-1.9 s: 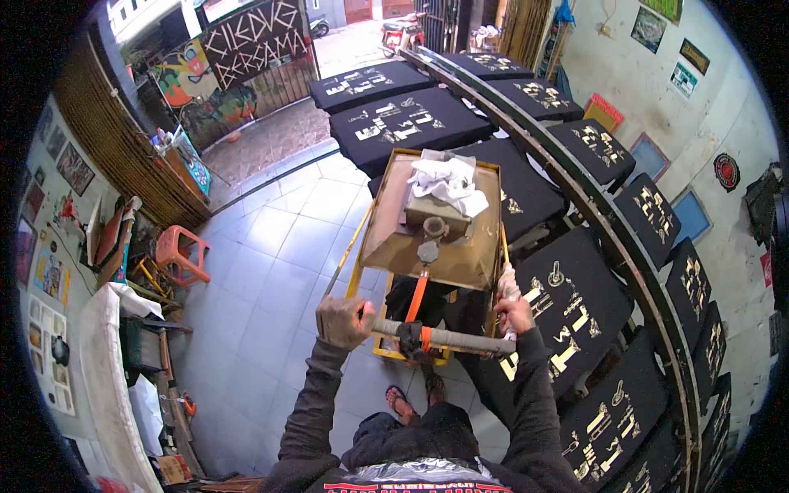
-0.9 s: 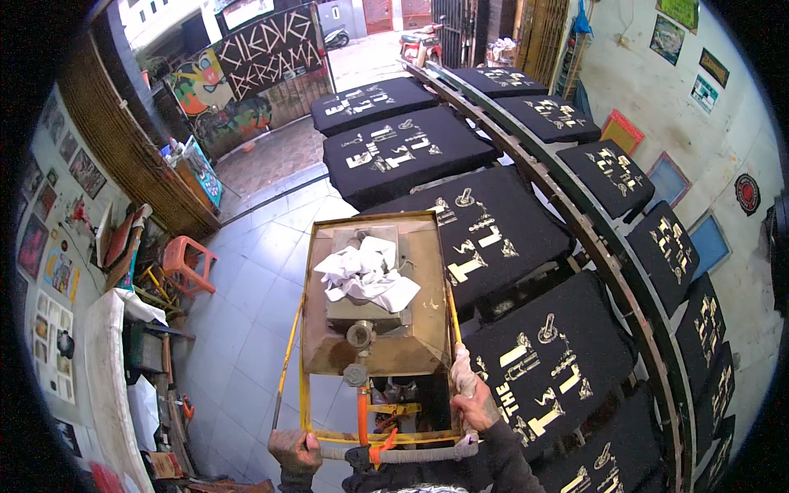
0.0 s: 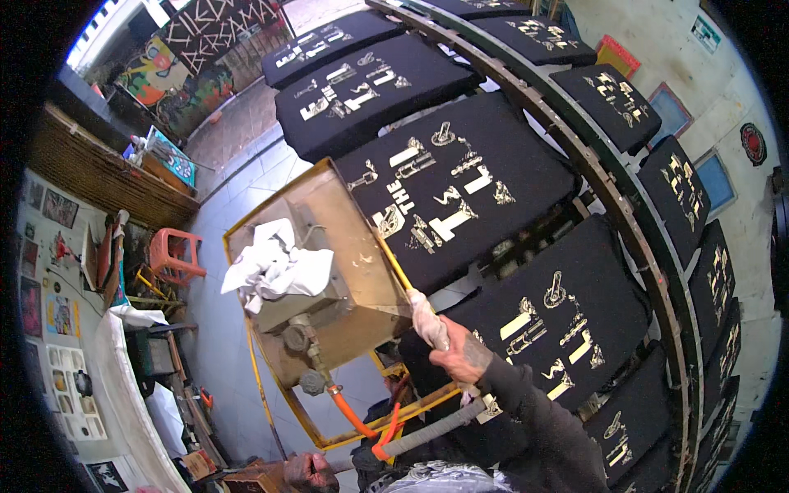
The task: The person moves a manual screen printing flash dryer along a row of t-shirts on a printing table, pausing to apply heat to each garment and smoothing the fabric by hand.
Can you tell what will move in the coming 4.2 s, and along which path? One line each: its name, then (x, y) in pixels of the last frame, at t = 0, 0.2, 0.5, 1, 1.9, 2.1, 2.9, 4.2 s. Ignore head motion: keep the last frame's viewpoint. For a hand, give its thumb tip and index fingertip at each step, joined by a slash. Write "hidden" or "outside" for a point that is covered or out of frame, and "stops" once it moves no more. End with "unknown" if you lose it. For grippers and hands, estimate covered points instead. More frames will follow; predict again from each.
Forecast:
yellow-framed metal flash dryer: (323, 290) (309, 293) (299, 281) (282, 265) (255, 183) (260, 162) (312, 110) (360, 69)
left hand: (316, 454)/(317, 457) (312, 456)/(312, 464) (302, 454)/(301, 457) (282, 438)/(286, 447) (217, 310)/(215, 319) (212, 275)/(209, 282) (224, 181)/(221, 184) (280, 119)/(273, 125)
right hand: (429, 355)/(433, 321) (407, 341)/(405, 309) (391, 320)/(394, 291) (382, 315)/(373, 287) (335, 232)/(336, 211) (330, 210)/(334, 195) (348, 187)/(362, 175) (406, 144)/(413, 137)

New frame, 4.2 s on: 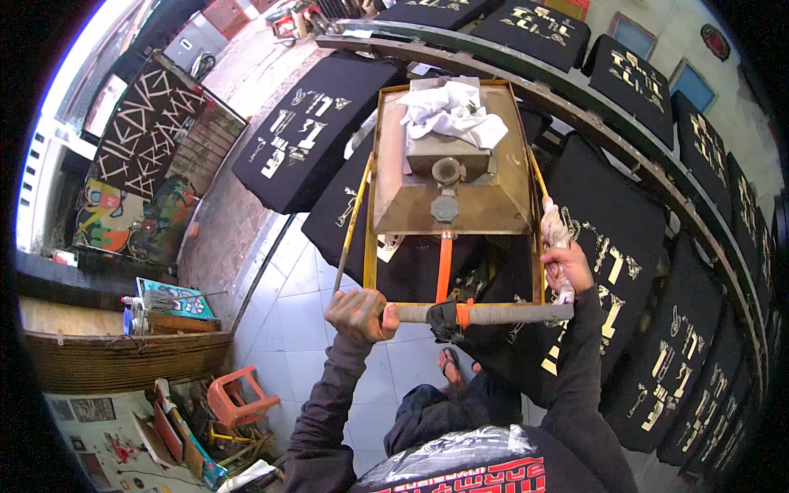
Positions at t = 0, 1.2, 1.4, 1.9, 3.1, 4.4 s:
left hand: (391, 302)/(377, 309) (349, 281)/(337, 290) (345, 280)/(334, 291) (355, 285)/(342, 292) (357, 284)/(351, 295) (341, 291)/(338, 303)
right hand: (545, 257)/(541, 241) (585, 322)/(613, 303) (583, 326)/(612, 305) (543, 389)/(551, 361) (551, 359)/(554, 328) (534, 305)/(541, 270)

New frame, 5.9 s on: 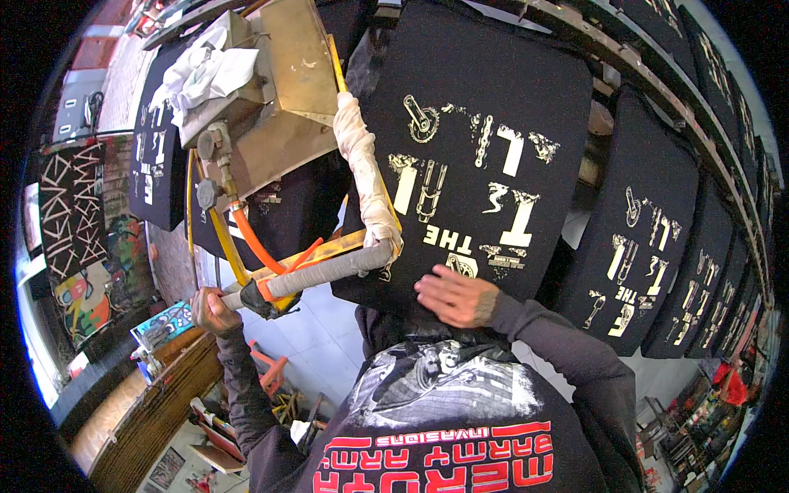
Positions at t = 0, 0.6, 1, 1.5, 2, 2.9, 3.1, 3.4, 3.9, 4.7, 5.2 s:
yellow-framed metal flash dryer: (259, 121) (257, 116) (255, 116) (259, 113) (258, 116) (225, 142) (236, 131) (242, 145) (242, 157) (238, 163) (225, 188)
left hand: (211, 294)/(219, 298) (212, 293)/(216, 300) (212, 298)/(217, 302) (215, 292)/(222, 297) (217, 294)/(226, 299) (230, 281)/(232, 290) (235, 281)/(236, 289) (239, 297)/(236, 311) (235, 305)/(231, 313) (234, 320)/(230, 324) (242, 348)/(237, 359)
right hand: (438, 310)/(419, 294) (495, 184)/(519, 141) (509, 189)/(533, 150) (426, 155)/(432, 111) (400, 158)/(400, 112) (378, 130)/(409, 124) (411, 146)/(433, 131) (426, 188)/(438, 180) (417, 231)/(429, 227) (411, 243)/(420, 213) (356, 244)/(365, 221)

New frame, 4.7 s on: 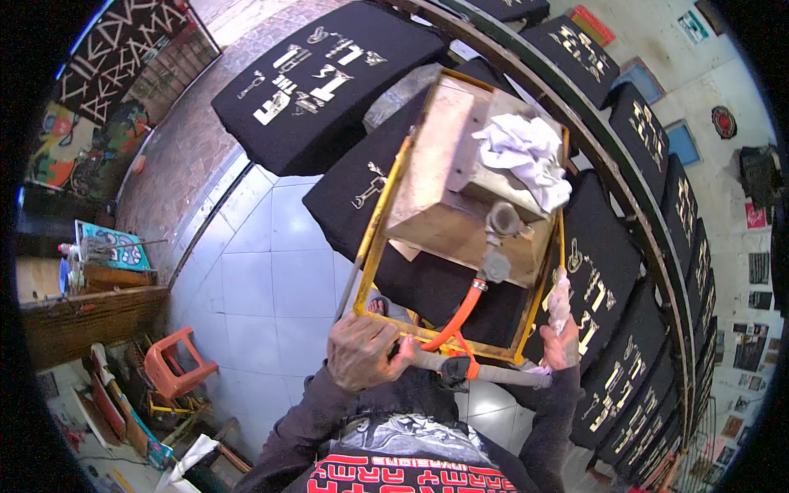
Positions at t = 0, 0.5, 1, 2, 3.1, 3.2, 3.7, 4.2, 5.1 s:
yellow-framed metal flash dryer: (475, 197) (439, 203) (444, 182) (472, 165) (450, 161) (446, 164) (439, 159) stops
left hand: (407, 340)/(391, 343) (368, 373)/(353, 383) (367, 354)/(354, 376) (389, 333)/(377, 354) (448, 326)/(429, 343) (456, 327)/(432, 344) (464, 331)/(435, 345) stops
right hand: (546, 331)/(554, 313) (528, 318)/(535, 305) (532, 290)/(540, 279) (539, 254)/(541, 245) (552, 251)/(554, 228) (553, 251)/(555, 233) stops

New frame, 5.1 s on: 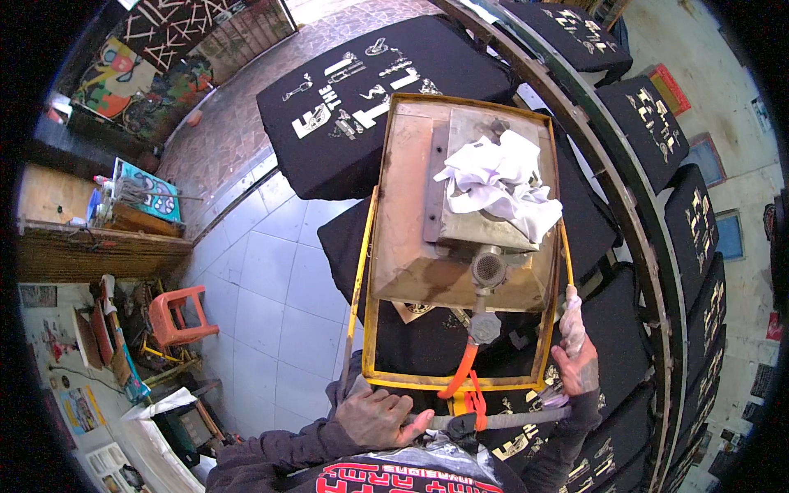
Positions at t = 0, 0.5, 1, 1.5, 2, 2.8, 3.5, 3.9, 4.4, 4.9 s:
yellow-framed metal flash dryer: (465, 226) (465, 225) (461, 226) (437, 238) (439, 237) (470, 240) (444, 294) (449, 304) (445, 303) (427, 303)
crumpled white cloth: (498, 182) (498, 182) (498, 182) (462, 229) (453, 228) (439, 336) stops
left hand: (427, 417)/(396, 419) (427, 417)/(396, 418) (429, 411)/(400, 409) (437, 408)/(411, 402) (439, 407)/(415, 402) (439, 396)/(415, 394) (393, 424)/(371, 423) (381, 456)/(368, 454) (379, 467)/(367, 469) (372, 479)/(361, 479)
right hand: (556, 350)/(565, 334) (555, 350)/(565, 331) (566, 243)/(557, 194) (485, 233)/(473, 216) (481, 225)/(474, 209) (582, 254)/(603, 241) (537, 349)/(551, 345) (523, 403)/(535, 402) (522, 413)/(535, 406) (507, 416)/(521, 412)

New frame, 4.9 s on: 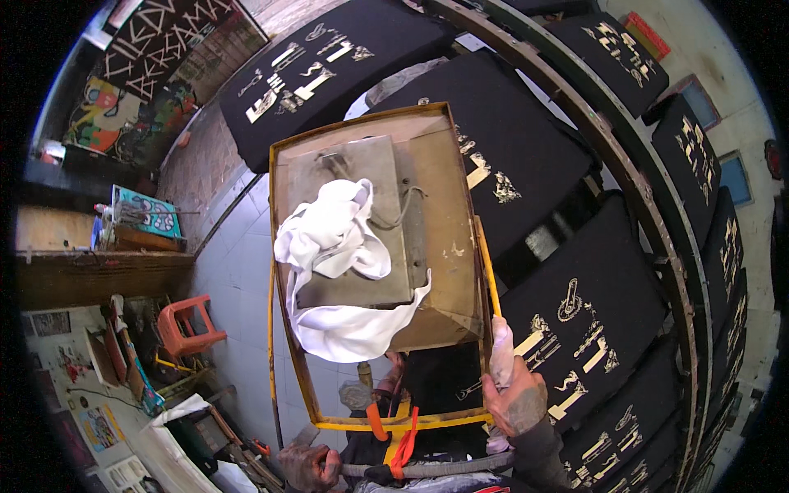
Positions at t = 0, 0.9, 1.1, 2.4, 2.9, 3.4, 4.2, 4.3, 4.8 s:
yellow-framed metal flash dryer: (376, 253) (374, 245) (382, 243) (370, 256) (372, 259) (367, 276) (354, 283) stops
left hand: (337, 456)/(328, 457) (335, 446)/(327, 452) (345, 445)/(339, 451) (353, 436)/(343, 442) (352, 435)/(342, 442) (358, 450)/(352, 456) (379, 470)/(370, 474) (380, 469)/(370, 473) (386, 471)/(371, 476)
right hand: (487, 380)/(505, 374) (487, 365)/(508, 359) (494, 364)/(515, 355) (507, 344)/(516, 328) (507, 345)/(516, 328) (504, 357)/(516, 343) (500, 366)/(509, 351) stops

